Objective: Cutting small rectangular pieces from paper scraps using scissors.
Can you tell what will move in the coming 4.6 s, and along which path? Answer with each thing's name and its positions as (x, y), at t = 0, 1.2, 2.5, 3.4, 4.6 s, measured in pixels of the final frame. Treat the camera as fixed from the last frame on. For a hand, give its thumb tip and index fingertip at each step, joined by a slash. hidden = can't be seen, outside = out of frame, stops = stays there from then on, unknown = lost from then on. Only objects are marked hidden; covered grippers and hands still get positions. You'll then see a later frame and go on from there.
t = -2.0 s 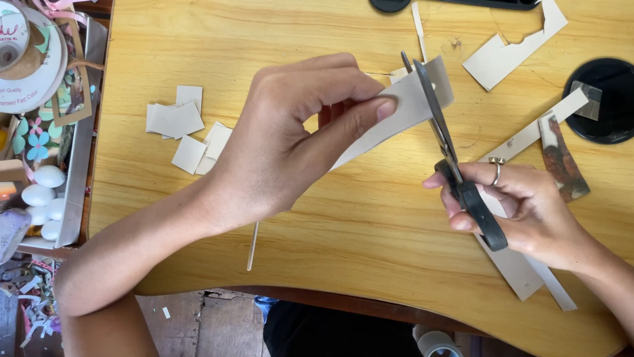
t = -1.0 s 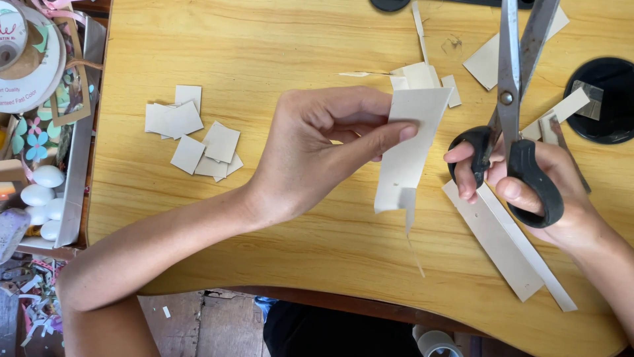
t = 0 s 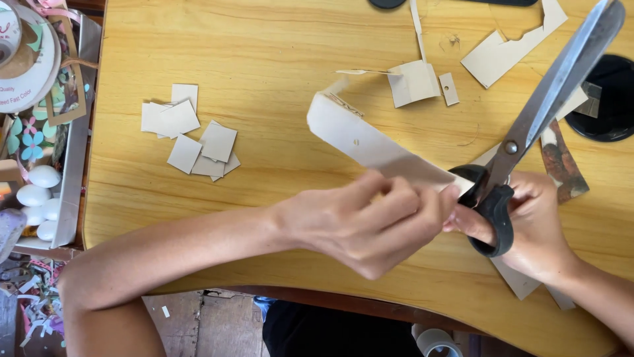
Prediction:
black-handled scissors: (509, 151) (438, 184) (442, 186) (442, 182) (474, 160)
wide cardboard strip with printed end: (381, 151) (395, 119) (411, 127) stops
left hand: (451, 204)/(452, 191) (399, 137)/(390, 78) (403, 146)/(401, 88) (411, 145)/(405, 94) (407, 145)/(400, 91)
right hand: (448, 213)/(456, 221) (425, 253)/(403, 207) (423, 251)/(406, 209) (420, 238)/(410, 211) (433, 218)/(418, 194)

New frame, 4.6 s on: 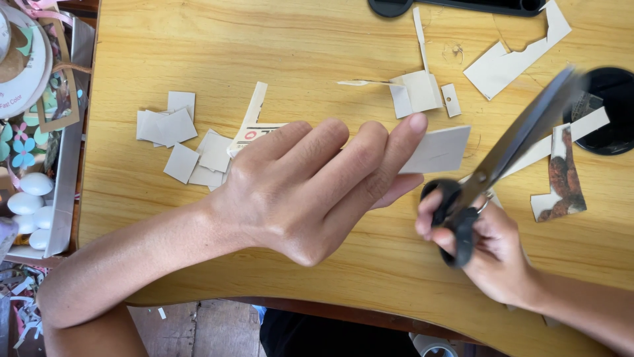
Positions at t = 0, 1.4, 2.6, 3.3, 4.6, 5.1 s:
black-handled scissors: (479, 178) (496, 141) (493, 147) (488, 179) (550, 141) (541, 141)
wide cardboard strip with printed end: (426, 154) (402, 210) (427, 201) (424, 217) (429, 210) (432, 213)
small cardboard rectangle: (215, 152) (215, 152) (220, 157) (438, 196) (449, 178) (444, 184)
left hand: (418, 174)/(413, 120) (398, 186)/(427, 153) (207, 144)/(214, 144) (438, 197)/(453, 163) (442, 181)/(446, 192) (434, 181)/(404, 213)
right hand: (438, 236)/(421, 210) (449, 225)/(431, 182) (436, 216)/(450, 225) (430, 234)/(443, 214) (459, 191)/(466, 192) (452, 194)/(466, 201)

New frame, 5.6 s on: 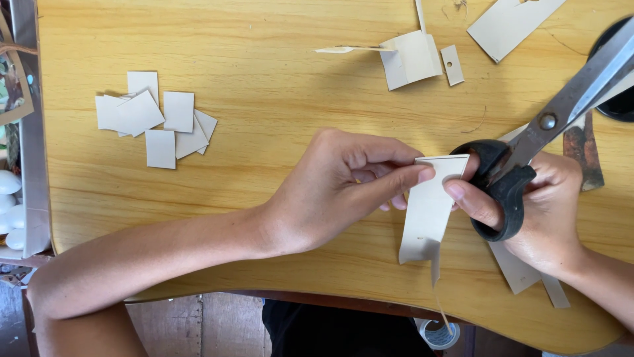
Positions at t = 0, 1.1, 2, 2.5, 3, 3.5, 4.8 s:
black-handled scissors: (545, 125) (556, 118) (539, 133) (529, 139) (527, 136) (533, 136) (543, 202)
wide cardboard strip with printed end: (427, 213) (427, 208) (421, 214) (421, 217) (420, 216) (421, 217) (525, 166)
small cardboard rectangle: (438, 180) (440, 169) (432, 180) (428, 185) (426, 185) (427, 180) (423, 153)
left hand: (425, 176)/(434, 186) (427, 189)/(424, 198) (421, 174)/(426, 181) (425, 177)/(431, 187) (421, 175)/(425, 188) (428, 192)/(422, 194) (413, 166)/(420, 153)
right hand: (450, 182)/(488, 215) (453, 173)/(474, 188) (443, 184)/(474, 203) (440, 189)/(456, 184) (440, 187)/(455, 186) (439, 188)/(456, 189) (494, 202)/(479, 189)

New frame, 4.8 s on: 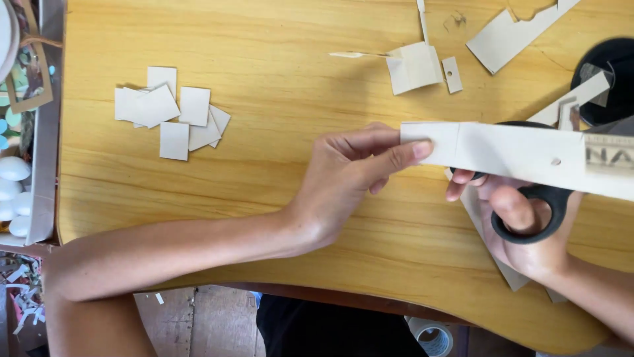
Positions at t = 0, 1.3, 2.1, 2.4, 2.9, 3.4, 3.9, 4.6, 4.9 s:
black-handled scissors: (540, 193) (580, 108) (582, 111) (580, 110) (579, 116) (449, 169) (467, 165) (476, 170) (473, 169)
wide cardboard strip with printed end: (525, 154) (521, 143) (541, 150) (538, 149) (531, 158) (478, 11) (563, 84) (591, 89) (587, 89)
small cardboard rectangle: (432, 143) (438, 148) (454, 152) (451, 152) (447, 159) (426, 20) (457, 96) (464, 105) (461, 105)
left hand: (423, 154)/(429, 144) (426, 150)/(420, 172) (432, 168)/(439, 158) (432, 169)/(436, 167) (440, 170)/(439, 175) (416, 67)/(410, 86) (441, 106)/(436, 112) (443, 118)/(444, 120) (443, 118)/(443, 118)
right hand: (495, 193)/(481, 183) (481, 161)/(476, 179) (473, 162)/(468, 172) (471, 162)/(467, 174) (468, 172)/(462, 179) (450, 255)/(410, 215) (447, 246)/(412, 179) stops

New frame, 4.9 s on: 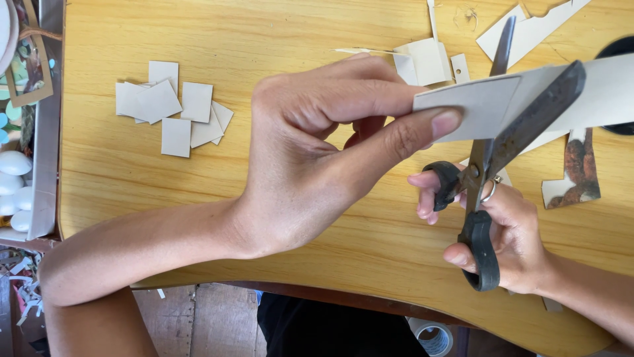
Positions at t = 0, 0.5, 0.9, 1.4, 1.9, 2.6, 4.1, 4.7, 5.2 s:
black-handled scissors: (477, 172) (477, 172) (477, 170) (478, 166) (476, 163) (552, 149) (582, 143) stops
wide cardboard strip with printed end: (599, 91) (594, 95) (586, 96) (575, 92) (508, 73) (434, 53) stops
small cardboard rectangle: (468, 107) (470, 113) (469, 113) (464, 110) (462, 111) (445, 183) (465, 166) (462, 167) (456, 175)
left hand: (448, 120)/(448, 120) (450, 126)/(433, 149) (448, 128)/(453, 118) (446, 122)/(432, 142) (443, 125)/(432, 144) (444, 186)/(431, 190) (451, 172)/(451, 180) (453, 167)/(447, 179) (449, 176)/(449, 181)
right hand: (451, 254)/(418, 179) (450, 255)/(424, 196) (446, 250)/(432, 203) (443, 240)/(437, 203) (436, 229)/(454, 222) (452, 197)/(461, 190) (467, 178)/(471, 189) (460, 181)/(469, 188) (465, 177)/(474, 191)

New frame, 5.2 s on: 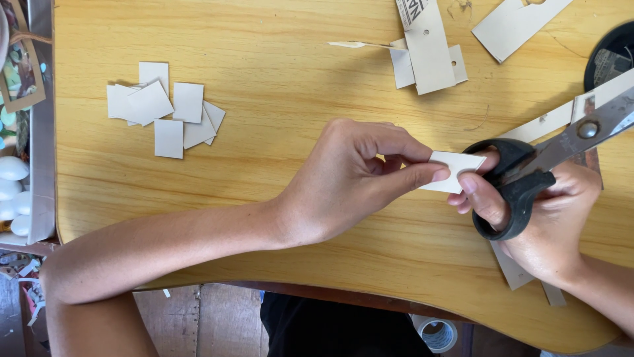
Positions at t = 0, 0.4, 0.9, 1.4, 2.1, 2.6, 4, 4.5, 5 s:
black-handled scissors: (580, 135) (576, 135) (456, 181) (469, 175) (466, 175) (466, 170) (461, 155) (584, 61) (572, 59)
small cardboard rectangle: (452, 172) (449, 171) (442, 100) (451, 118) (450, 121) (449, 120) (439, 121) (410, 118) (340, 135)
small cardboard rectangle: hidden hidden hidden hidden hidden hidden (442, 120) (430, 112) (363, 165)
left hand: (443, 173)/(443, 178) (443, 178)/(430, 191) (435, 129)/(442, 125) (445, 138)/(433, 173) (442, 136)/(403, 172) (441, 137)/(438, 142) (436, 127)/(431, 148) (408, 119)/(425, 89) (355, 155)/(348, 176)
right hand: (462, 173)/(472, 187) (459, 175)/(466, 186) (425, 256)/(408, 189) (440, 263)/(415, 190) (431, 251)/(442, 221) (426, 245)/(430, 209) (433, 218)/(421, 162) (524, 148)/(490, 131) (514, 126)/(489, 107)

